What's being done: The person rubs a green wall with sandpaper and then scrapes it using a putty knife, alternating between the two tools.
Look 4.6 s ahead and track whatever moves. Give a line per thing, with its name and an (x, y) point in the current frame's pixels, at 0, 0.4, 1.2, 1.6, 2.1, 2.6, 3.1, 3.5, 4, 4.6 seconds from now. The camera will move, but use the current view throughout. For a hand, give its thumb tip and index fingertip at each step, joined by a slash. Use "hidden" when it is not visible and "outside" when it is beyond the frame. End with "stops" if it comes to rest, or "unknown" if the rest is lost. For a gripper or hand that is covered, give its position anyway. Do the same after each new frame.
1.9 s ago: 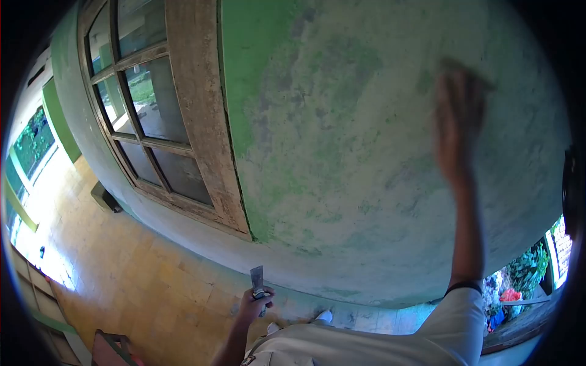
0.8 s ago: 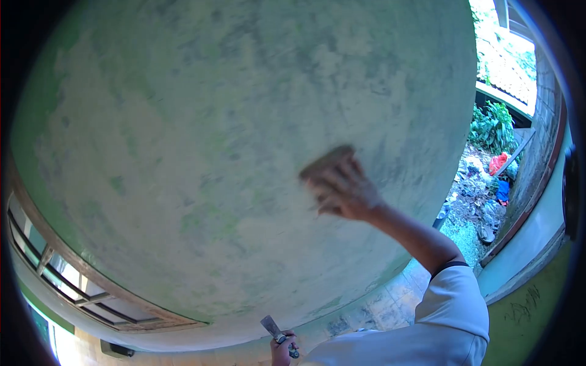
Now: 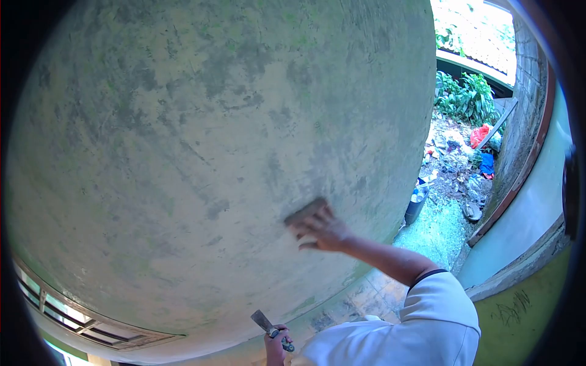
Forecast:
metal putty knife with dark handle: (273, 331) (263, 341) (249, 345) (233, 355) (210, 363) (218, 348) (207, 323) (205, 326) (202, 326) (198, 333)
curled brown sandpaper: (307, 214) (423, 90) (325, 221) (308, 203) (206, 324) (289, 312) (328, 312) (332, 310) (342, 311) (338, 311)
left hand: (286, 332)/(283, 329) (276, 339)/(272, 336) (259, 343)/(256, 340) (238, 351)/(238, 349) (215, 359)/(215, 358) (216, 344)/(224, 348) (204, 319)/(215, 329) (202, 320)/(214, 332) (199, 320)/(211, 333) (193, 327)/(205, 339)
right hand: (303, 248)/(292, 222) (403, 94)/(421, 77) (309, 240)/(318, 219) (294, 215)/(302, 193) (213, 332)/(202, 331) (291, 316)/(293, 313) (322, 313)/(330, 313) (324, 308)/(331, 308) (334, 309)/(340, 308) (330, 308)/(337, 308)

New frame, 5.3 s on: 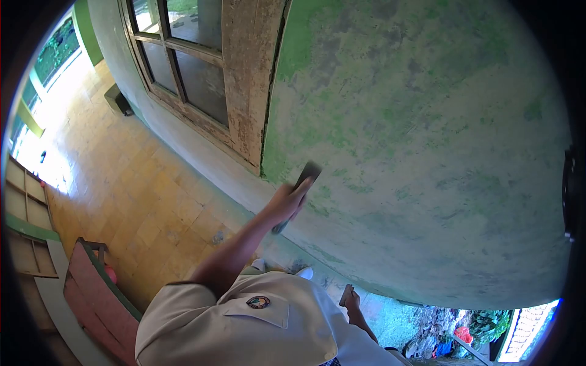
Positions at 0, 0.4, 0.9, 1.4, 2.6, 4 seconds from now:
metal putty knife with dark handle: (299, 193) (292, 200) (274, 188) (266, 178) (257, 176) (263, 169)
curled brown sandpaper: (346, 295) (346, 296) (346, 293) (342, 283) (340, 289) (340, 294)
left hand: (312, 180)/(300, 202) (307, 185)/(293, 209) (285, 170)/(278, 196) (275, 162)/(267, 188) (267, 158)/(258, 184) (268, 150)/(263, 172)

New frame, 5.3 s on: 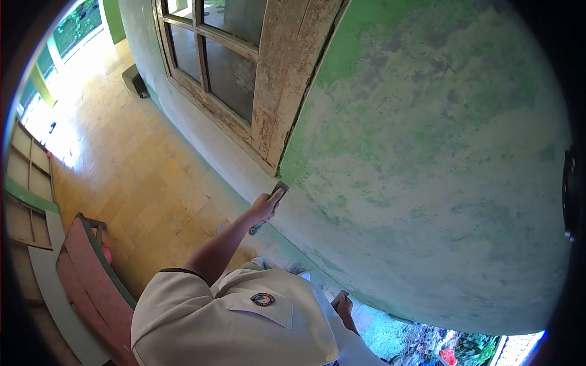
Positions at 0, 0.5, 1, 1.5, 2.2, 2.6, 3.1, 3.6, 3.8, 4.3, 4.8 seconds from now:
metal putty knife with dark handle: (270, 205) (274, 204) (274, 211) (274, 204) (279, 194) (281, 193) (280, 198) (278, 204) (287, 195) stops
left hand: (283, 188)/(275, 206) (287, 191)/(277, 206) (286, 199)/(278, 214) (285, 193)/(277, 209) (290, 183)/(280, 201) (294, 181)/(283, 199) (291, 186)/(281, 205) (290, 192)/(282, 208) (297, 186)/(286, 203) (300, 183)/(288, 200) (299, 180)/(288, 197)

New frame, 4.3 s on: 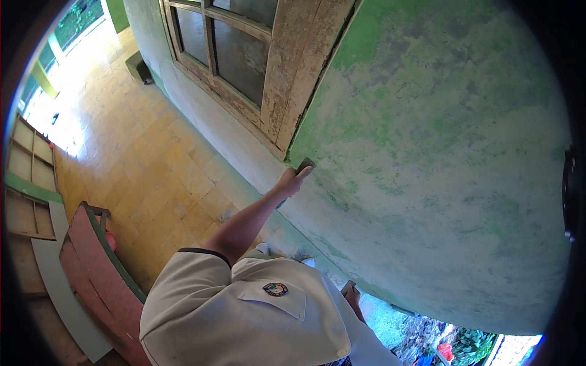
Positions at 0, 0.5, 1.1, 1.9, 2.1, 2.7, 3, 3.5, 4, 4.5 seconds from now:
metal putty knife with dark handle: (297, 179) (295, 179) (290, 185) (287, 223) (294, 241) (298, 294) (292, 312) (294, 329) (272, 344) (242, 357)
curled brown sandpaper: (347, 289) (346, 289) (344, 291) (339, 287) (335, 270) (328, 297) (318, 313) (321, 326) (299, 340) (259, 351)
left hand: (310, 168)/(298, 184) (309, 165)/(298, 182) (303, 169)/(293, 188) (291, 202)/(293, 223) (302, 227)/(301, 244) (311, 285)/(316, 289) (301, 303)/(305, 308) (308, 316)/(310, 322) (284, 334)/(287, 336) (245, 348)/(253, 349)
right hand: (349, 284)/(346, 288) (349, 282)/(347, 286) (345, 286)/(342, 290) (344, 281)/(340, 283) (341, 270)/(337, 265) (341, 299)/(329, 286) (333, 316)/(321, 303) (336, 330)/(331, 323) (313, 342)/(311, 340) (272, 356)/(267, 350)

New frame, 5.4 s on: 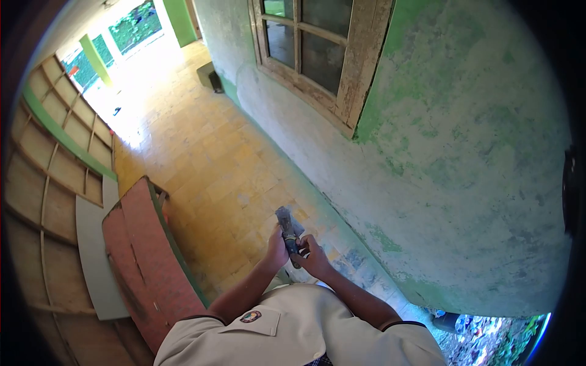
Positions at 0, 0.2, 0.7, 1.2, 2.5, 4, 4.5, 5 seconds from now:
metal putty knife with dark handle: (289, 238) (271, 215) (279, 192) (321, 156) (355, 157) (348, 165) (352, 163) (358, 158)
curled brown sandpaper: (295, 227) (273, 204) (255, 182) (293, 151) (345, 76) (343, 72) stops
left hand: (279, 222)/(291, 226) (264, 202)/(269, 199) (252, 181)/(254, 181) (292, 149)/(295, 150) (339, 70)/(344, 72) (336, 64)/(343, 69) (336, 65)/(342, 69) (339, 62)/(344, 67)
right hand: (293, 257)/(301, 244) (276, 231)/(281, 219) (282, 198)/(282, 195) (320, 162)/(322, 156) (361, 150)/(353, 156) (354, 157)/(344, 164) (359, 155)/(348, 162) (365, 149)/(355, 158)

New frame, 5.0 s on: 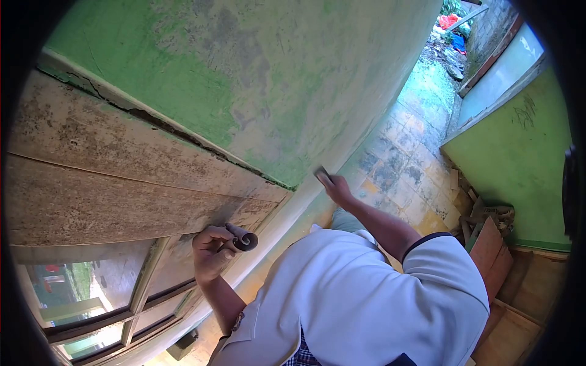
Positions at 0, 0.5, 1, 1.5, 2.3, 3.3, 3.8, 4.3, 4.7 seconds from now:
right hand: (320, 175)/(327, 187) (317, 165)/(324, 180) (320, 164)/(326, 180) (320, 166)/(327, 180) (318, 162)/(325, 178) (327, 164)/(333, 180) (327, 172)/(334, 186) (331, 173)/(337, 188) (328, 169)/(335, 184)

